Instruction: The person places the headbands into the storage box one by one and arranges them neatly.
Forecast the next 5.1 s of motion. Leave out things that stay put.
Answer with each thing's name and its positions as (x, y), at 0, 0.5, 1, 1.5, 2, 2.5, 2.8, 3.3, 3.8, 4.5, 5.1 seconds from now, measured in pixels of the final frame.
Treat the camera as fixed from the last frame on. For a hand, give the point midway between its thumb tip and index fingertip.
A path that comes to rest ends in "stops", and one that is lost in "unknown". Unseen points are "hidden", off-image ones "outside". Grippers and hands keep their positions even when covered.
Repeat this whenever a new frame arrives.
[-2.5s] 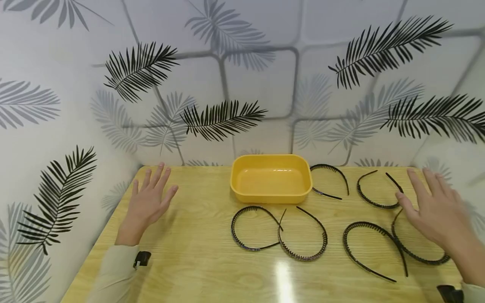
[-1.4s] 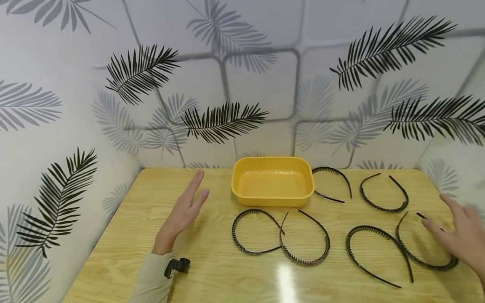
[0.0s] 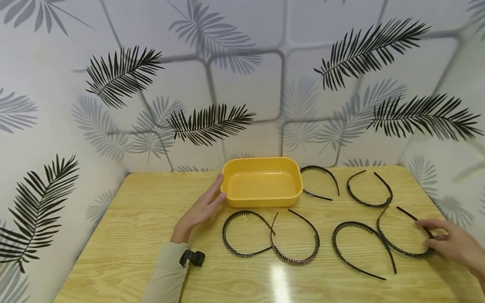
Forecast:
black toothed headband: (405, 232) (393, 223) (382, 214) (370, 205) (351, 188) (326, 172) (310, 165) (286, 164) (269, 173) (261, 184) (258, 186)

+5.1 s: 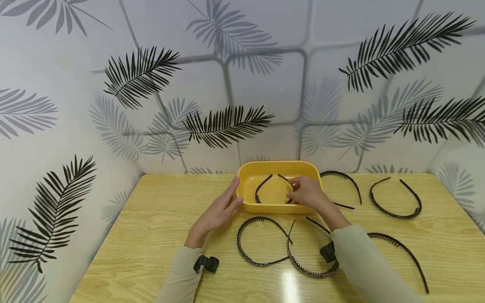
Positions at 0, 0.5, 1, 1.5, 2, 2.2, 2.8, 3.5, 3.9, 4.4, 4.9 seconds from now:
right hand: (285, 185) (285, 187) (284, 188) (285, 183) (290, 182) (294, 185) (308, 197) (316, 215) (316, 222) (319, 230) (318, 232)

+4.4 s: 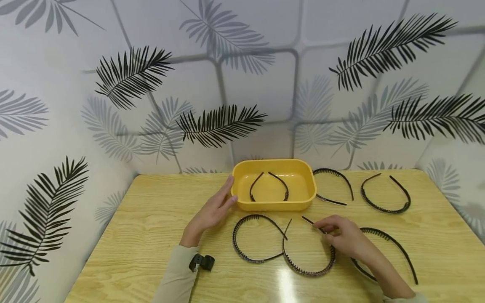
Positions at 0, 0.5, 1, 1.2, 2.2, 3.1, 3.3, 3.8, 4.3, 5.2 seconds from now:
dark brownish toothed headband: (308, 247) (306, 250) (305, 248) (304, 244) (291, 215) (273, 182) (273, 183) (272, 183) (271, 184) (268, 185)
right hand: (313, 226) (311, 228) (312, 224) (311, 220) (305, 202) (289, 176) (287, 177) (286, 177) (284, 178) (282, 180)

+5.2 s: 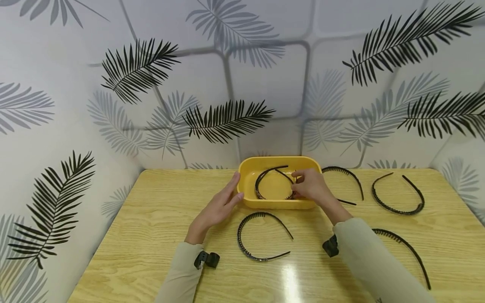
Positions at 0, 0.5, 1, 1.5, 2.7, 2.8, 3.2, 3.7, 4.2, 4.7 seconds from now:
black toothed headband: (264, 237) (264, 237) (264, 237) (264, 237) (264, 237) (264, 237) (264, 237) (264, 237) (259, 239) (263, 249)
right hand: (289, 178) (289, 184) (288, 184) (289, 182) (285, 191) (284, 194) (283, 203) (276, 213) (270, 222) (273, 226)

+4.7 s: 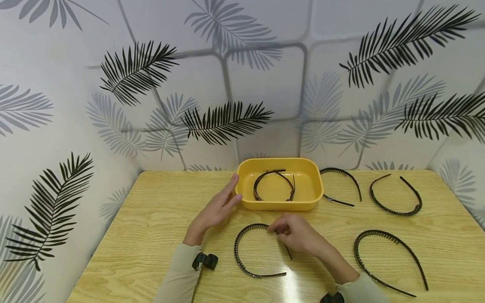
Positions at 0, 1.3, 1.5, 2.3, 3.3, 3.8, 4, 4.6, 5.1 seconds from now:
black toothed headband: (261, 250) (265, 244) (265, 236) (271, 206) (275, 188) (274, 184) stops
right hand: (272, 227) (276, 219) (279, 211) (289, 194) (294, 178) (290, 175) (290, 174) stops

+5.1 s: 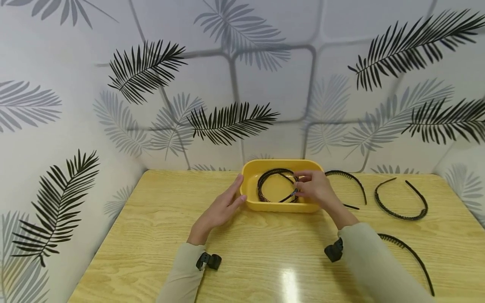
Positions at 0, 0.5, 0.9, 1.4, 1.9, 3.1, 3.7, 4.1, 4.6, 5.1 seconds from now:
right hand: (291, 177) (291, 182) (292, 184) (289, 182) (288, 184) (296, 178) (312, 187) (332, 197) (364, 211) (384, 222)

